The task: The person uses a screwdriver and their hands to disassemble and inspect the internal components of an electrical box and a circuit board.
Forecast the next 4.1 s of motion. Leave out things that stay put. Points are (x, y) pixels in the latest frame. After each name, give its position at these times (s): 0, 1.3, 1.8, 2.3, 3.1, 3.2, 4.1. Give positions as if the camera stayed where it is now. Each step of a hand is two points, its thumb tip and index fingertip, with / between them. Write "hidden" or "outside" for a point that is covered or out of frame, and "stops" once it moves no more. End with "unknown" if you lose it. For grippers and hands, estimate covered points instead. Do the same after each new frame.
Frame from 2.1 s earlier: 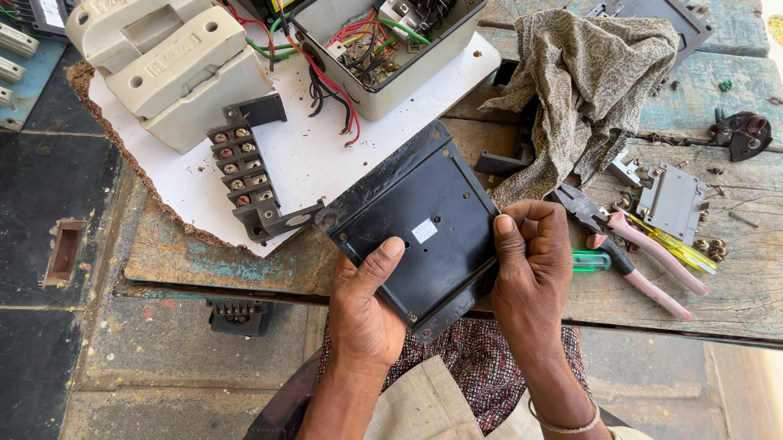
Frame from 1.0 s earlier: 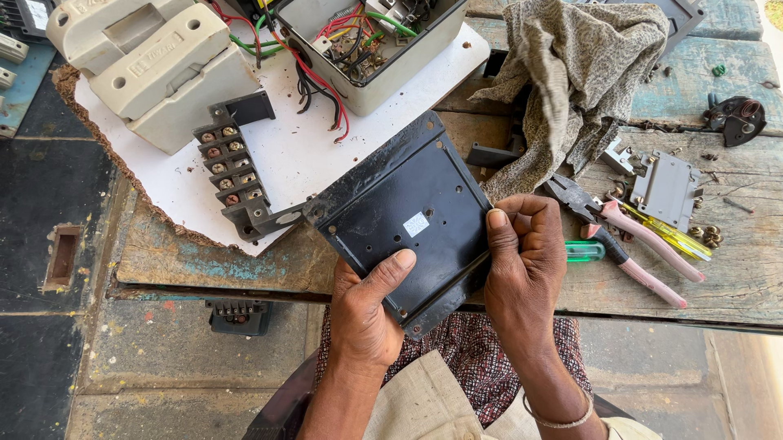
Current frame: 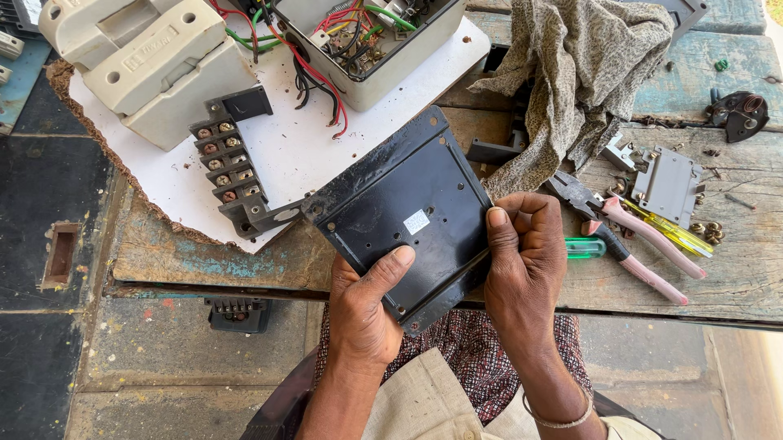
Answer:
right hand: (493, 211)/(500, 208) (451, 229)/(459, 212) (450, 233)/(455, 214) (447, 228)/(461, 216) (443, 239)/(460, 225) (451, 232)/(459, 219) (446, 235)/(464, 212)

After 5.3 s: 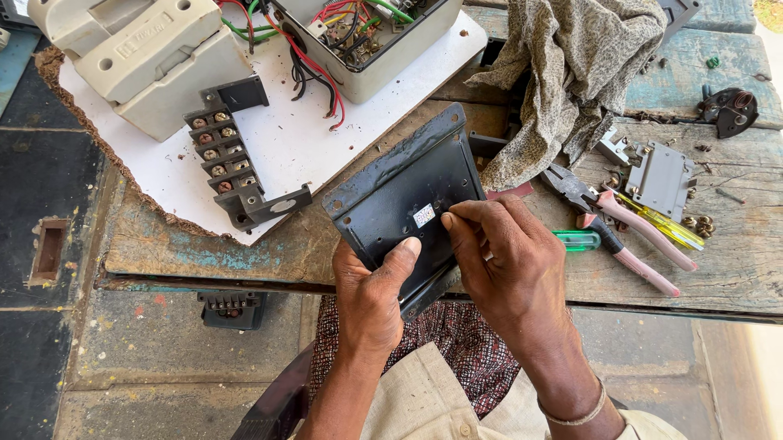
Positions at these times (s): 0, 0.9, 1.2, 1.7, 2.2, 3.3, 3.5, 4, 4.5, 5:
black metal base plate with coils: (410, 208) (322, 189) (212, 183) (253, 197) (297, 202) (377, 201) (378, 204) (381, 207) stops
left hand: (414, 249)/(408, 224) (324, 240)/(300, 201) (233, 237)/(191, 201) (267, 246)/(242, 221) (309, 248)/(294, 226) (384, 241)/(376, 216) (384, 241)/(376, 217) (377, 233)/(381, 219) stops
right hand: (446, 220)/(456, 213) (487, 197)/(487, 194) (433, 191)/(433, 177) (375, 153)/(389, 146) (431, 176)/(433, 171) (401, 237)/(397, 215) (397, 237)/(393, 215) (393, 241)/(392, 222) (394, 242)/(398, 226) (396, 246)/(400, 230)

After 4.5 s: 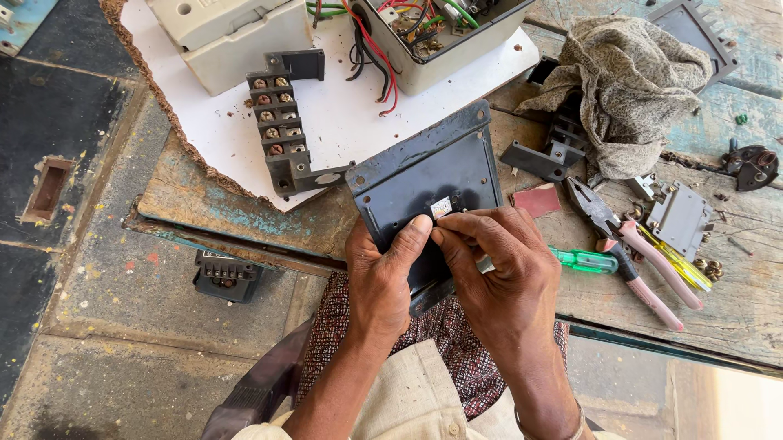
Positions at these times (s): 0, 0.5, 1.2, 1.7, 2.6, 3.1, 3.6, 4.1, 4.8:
black metal base plate with coils: (428, 200) (429, 199) (436, 200) (434, 199) (434, 204) (410, 185) (400, 172) stops
green-handled screwdriver with yellow shaft: (568, 258) (568, 258) (568, 258) (568, 258) (568, 258) (565, 252) (526, 274) (515, 281) (512, 282)
left hand: (421, 224)/(424, 211) (422, 223)/(425, 208) (427, 222)/(432, 213) (426, 221)/(431, 210) (422, 216)/(425, 206) (397, 207)/(398, 195) (395, 193)/(391, 183) (413, 205)/(393, 173) (414, 206)/(394, 173)
right hand: (438, 233)/(445, 218) (440, 237)/(447, 222) (444, 236)/(451, 227) (444, 237)/(455, 224) (529, 233)/(541, 212) (573, 263)/(577, 247) (543, 313)/(543, 273) (527, 315)/(525, 273) (526, 316)/(525, 278)

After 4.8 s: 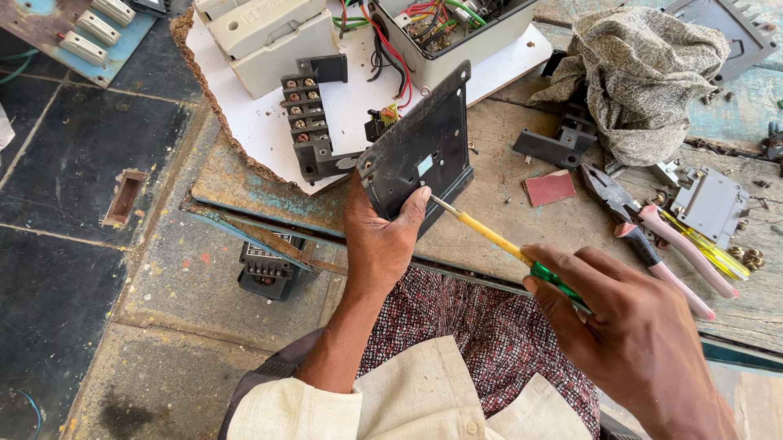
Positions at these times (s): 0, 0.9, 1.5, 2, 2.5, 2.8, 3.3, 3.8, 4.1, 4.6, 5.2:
green-handled screwdriver with yellow shaft: (514, 251) (510, 250) (520, 240) (521, 239) (513, 237) (515, 235) (506, 235) (541, 225) (530, 226) (532, 225) (546, 213)
right hand: (533, 289)/(531, 254) (534, 294)/(536, 260) (561, 280)/(583, 257) (552, 281)/(587, 258) (557, 288)/(579, 283) (554, 276)/(576, 264) (542, 281)/(565, 258) (561, 270)/(573, 235) (552, 265)/(563, 232) (553, 266)/(567, 232) (581, 258)/(607, 240)

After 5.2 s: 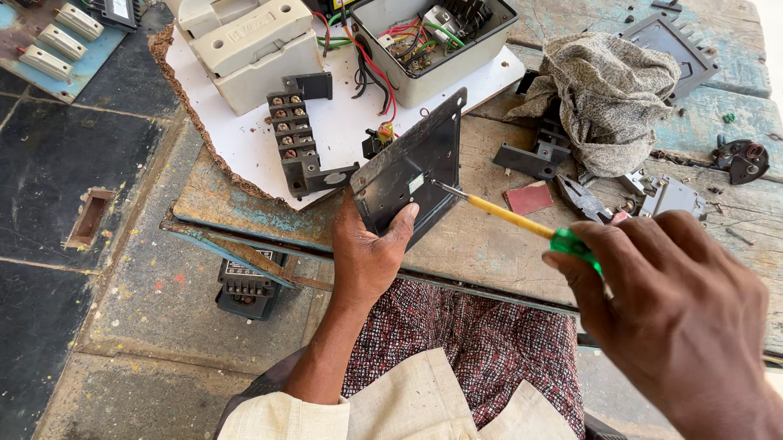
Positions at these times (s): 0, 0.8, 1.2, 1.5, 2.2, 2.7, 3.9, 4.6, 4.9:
black metal base plate with coils: (410, 176) (410, 177) (409, 176) (412, 174) (410, 174) (412, 177) (419, 182) (469, 218) (479, 236)
green-handled screwdriver with yellow shaft: (529, 225) (527, 230) (527, 229) (524, 230) (509, 225) (509, 229) (622, 284) stops
small green circuit board: (379, 141) (381, 141) (380, 140) (381, 137) (382, 137) (384, 140) (389, 138) (422, 156) (437, 164)
left hand: (413, 209)/(397, 186) (413, 208)/(398, 182) (412, 208)/(398, 181) (413, 208)/(397, 181) (412, 207)/(398, 181) (411, 208)/(397, 179) (415, 213)/(399, 171) (446, 248)/(414, 183) (446, 271)/(421, 192)
right hand: (563, 266)/(585, 249) (558, 268)/(570, 234) (550, 272)/(575, 227) (560, 265)/(563, 239) (559, 279)/(534, 233) (552, 275)/(528, 228) (497, 215)/(496, 201) (574, 174)/(571, 166) (517, 167)/(522, 156)

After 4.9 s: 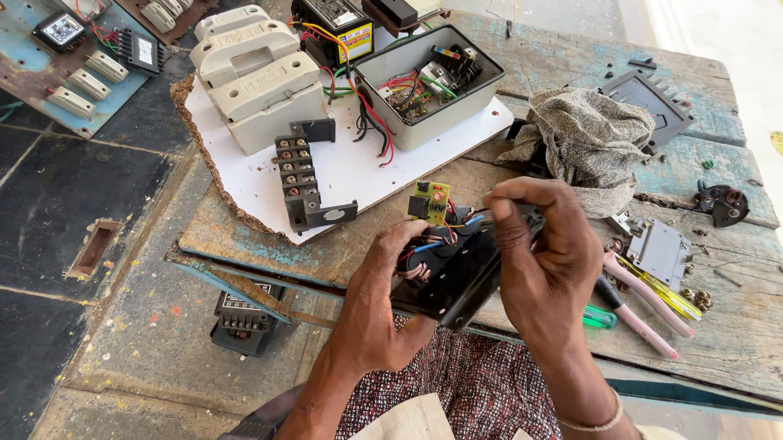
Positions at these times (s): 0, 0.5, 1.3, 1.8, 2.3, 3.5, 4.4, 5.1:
black metal base plate with coils: (467, 269) (458, 268) (470, 288) (462, 278) (467, 282) (456, 282) (465, 288) (460, 308)
small green circuit board: (429, 202) (420, 203) (475, 216) (470, 223) (457, 219) (454, 192) (463, 195) (484, 220)
left hand: (437, 303)/(415, 227) (430, 213)/(432, 182) (494, 232)/(490, 188) (456, 231)/(490, 220) (458, 219)/(469, 216) (442, 185)/(449, 156) (470, 224)/(470, 169) (480, 240)/(503, 194)
right hand: (500, 206)/(505, 196) (498, 197)/(505, 188) (517, 190)/(522, 192) (514, 191)/(514, 182) (534, 187)/(530, 177) (482, 226)/(483, 201) (505, 230)/(499, 200) (511, 206)/(502, 189)

